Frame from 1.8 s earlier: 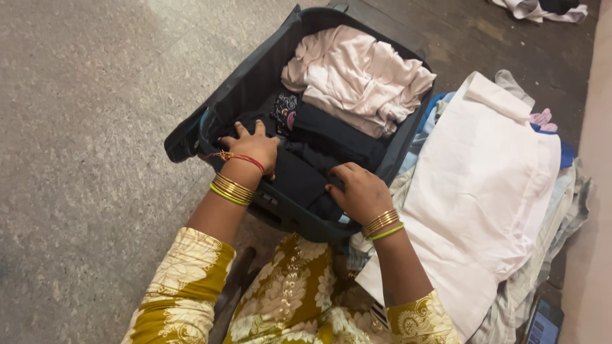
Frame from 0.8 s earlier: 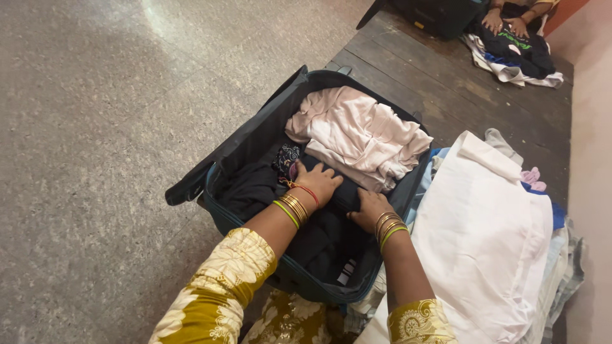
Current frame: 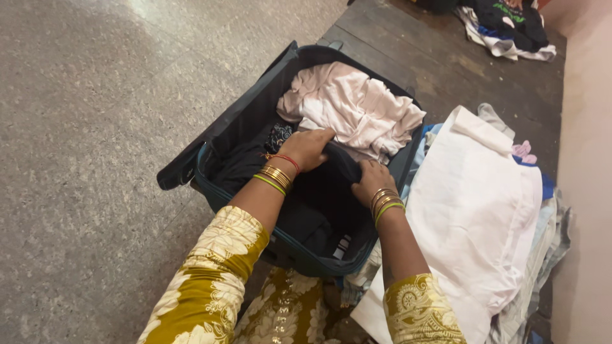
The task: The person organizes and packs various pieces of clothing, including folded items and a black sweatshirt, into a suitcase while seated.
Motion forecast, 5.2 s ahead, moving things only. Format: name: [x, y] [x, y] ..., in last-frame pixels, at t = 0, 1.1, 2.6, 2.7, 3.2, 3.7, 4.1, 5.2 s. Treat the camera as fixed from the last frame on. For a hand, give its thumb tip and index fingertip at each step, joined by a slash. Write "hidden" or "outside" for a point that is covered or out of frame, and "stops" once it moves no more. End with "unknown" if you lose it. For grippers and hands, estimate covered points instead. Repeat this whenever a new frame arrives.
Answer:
dark navy leggings: [341, 164] [340, 155] [437, 318] [436, 323] [453, 303] [448, 276] [448, 270] [446, 277]
left hand: [327, 157]/[330, 137] [315, 149]/[317, 123] [425, 308]/[419, 274] [420, 312]/[412, 281] [435, 289]/[434, 256] [426, 246]/[425, 232] [421, 270]/[426, 246] [410, 273]/[418, 269]
right hand: [353, 186]/[361, 163] [350, 173]/[373, 139] [467, 320]/[475, 289] [464, 327]/[469, 299] [462, 332]/[480, 298] [452, 303]/[479, 277] [454, 301]/[463, 271] [450, 316]/[462, 284]

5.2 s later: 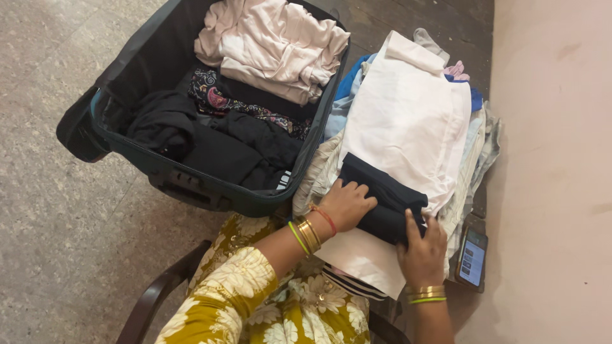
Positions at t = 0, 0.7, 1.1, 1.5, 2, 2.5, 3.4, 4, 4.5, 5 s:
dark navy leggings: [385, 203] [381, 206] [379, 210] [379, 211] [380, 205] [377, 215] [369, 220] [370, 221] [366, 213] [365, 207]
left hand: [360, 209]/[368, 205] [361, 248]/[365, 214] [353, 240]/[359, 217] [348, 243]/[356, 220] [349, 233]/[363, 220] [348, 257]/[350, 231] [354, 182]/[360, 144] [359, 174]/[363, 162] [364, 153]/[358, 143] [361, 141]/[351, 142]
right hand: [400, 243]/[407, 211] [384, 266]/[396, 234] [390, 257]/[402, 231] [389, 266]/[401, 230] [393, 260]/[401, 234] [373, 272]/[393, 244] [399, 213]/[436, 181] [419, 201]/[423, 190] [405, 199]/[409, 188] [392, 208]/[417, 172]

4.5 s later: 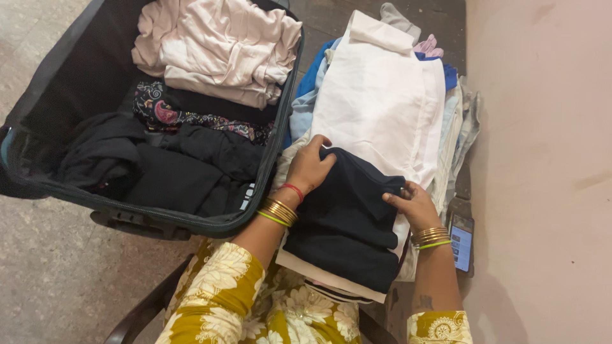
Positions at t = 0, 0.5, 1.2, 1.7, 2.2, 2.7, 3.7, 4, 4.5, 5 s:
dark navy leggings: [346, 218] [345, 211] [347, 212] [350, 211] [350, 210] [350, 206] [393, 180] [383, 189] [393, 89] [376, 112]
left hand: [334, 155]/[327, 143] [329, 141]/[320, 142] [326, 142]/[316, 134] [327, 143]/[313, 129] [326, 150]/[321, 145] [327, 136]/[332, 130] [358, 168]/[362, 153] [345, 198]/[355, 185] [390, 52]/outside [353, 154]/[357, 134]
right hand: [387, 196]/[391, 182] [374, 207]/[397, 164] [384, 208]/[389, 178] [410, 157]/[396, 158] [405, 170]/[400, 168] [406, 171]/[411, 172] [453, 201]/[450, 195] [434, 226]/[418, 220] [455, 66]/[482, 34] [376, 171]/[383, 151]

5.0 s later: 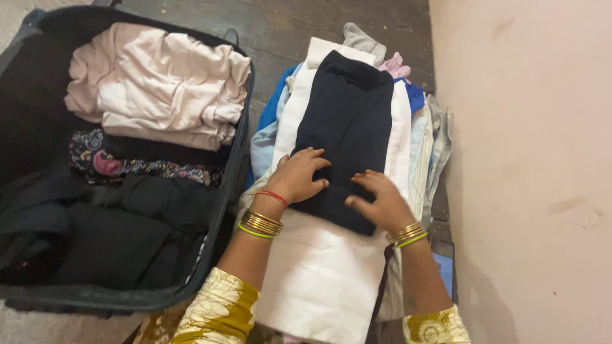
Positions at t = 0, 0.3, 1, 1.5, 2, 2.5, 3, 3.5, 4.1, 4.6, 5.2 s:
dark navy leggings: [344, 139] [343, 139] [337, 168] [337, 186] [330, 189] [331, 184] [329, 206] [329, 199] [331, 204] [332, 208] [323, 202]
left hand: [323, 185]/[326, 163] [310, 208]/[315, 185] [296, 257]/[305, 230] [288, 265]/[302, 246] [309, 289]/[311, 266] [305, 273]/[312, 261] [293, 320]/[297, 312] [288, 313]/[292, 304] [281, 330]/[288, 318] outside/[280, 332] [308, 342]/[314, 296]
right hand: [349, 202]/[355, 179] [343, 226]/[354, 187] [344, 265]/[361, 222] [346, 288]/[344, 261] [350, 285]/[345, 273] [358, 286]/[351, 274] [359, 316]/[354, 303] [357, 314]/[350, 302] [356, 321]/[353, 314] [345, 334]/[351, 317] [329, 324]/[348, 286]

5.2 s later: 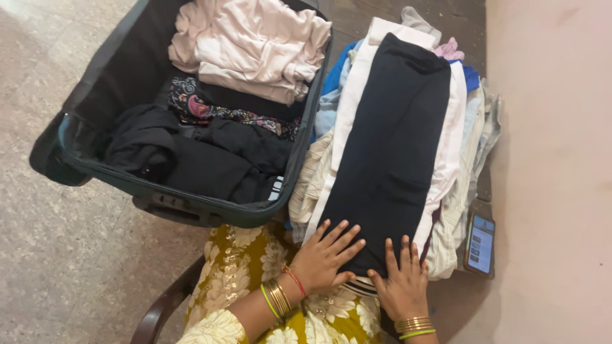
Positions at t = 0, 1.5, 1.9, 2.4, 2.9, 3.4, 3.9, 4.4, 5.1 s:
black sweatshirt: [196, 155] [196, 155] [196, 155] [196, 155] [196, 155] [196, 155] [215, 156] [212, 153] [222, 129]
left hand: [355, 278]/[362, 240] [284, 211]/[261, 168] [279, 228]/[262, 186] [276, 223]/[262, 183] [281, 229]/[258, 181] [261, 162]/[241, 169] [178, 141]/[167, 122] [175, 134]/[175, 140] [217, 147]/[213, 141]
right hand: [370, 272]/[390, 240] [282, 207]/[285, 187] [275, 212]/[282, 182] [275, 208]/[285, 183] [285, 197]/[296, 171] [271, 146]/[285, 110] [250, 179]/[255, 157] [250, 165]/[260, 150] [257, 162]/[274, 124]

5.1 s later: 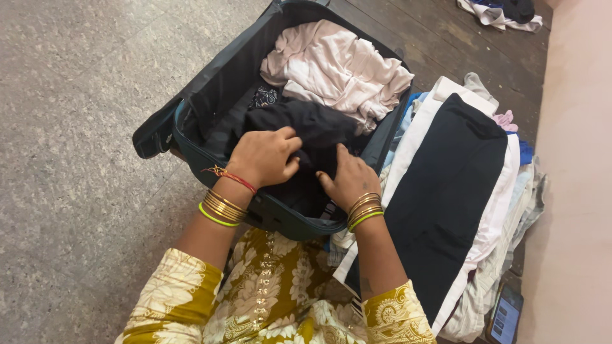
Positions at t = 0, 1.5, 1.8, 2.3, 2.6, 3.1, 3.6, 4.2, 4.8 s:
black sweatshirt: [304, 139] [303, 154] [304, 157] [310, 157] [311, 165] [305, 164] [303, 142] [337, 154] [343, 183]
left hand: [296, 154]/[294, 147] [290, 146]/[295, 111] [281, 167]/[291, 144] [306, 166]/[315, 123] [301, 187]/[332, 137] [288, 140]/[298, 127] [270, 113]/[264, 101] [304, 177]/[312, 133] [292, 151]/[305, 138]
right hand: [320, 176]/[344, 146] [329, 185]/[334, 150] [320, 189]/[323, 163] [332, 176]/[341, 161] [334, 179]/[330, 155] [318, 196]/[333, 166] [333, 166]/[342, 155] [372, 150]/[381, 143] [382, 194]/[397, 193]

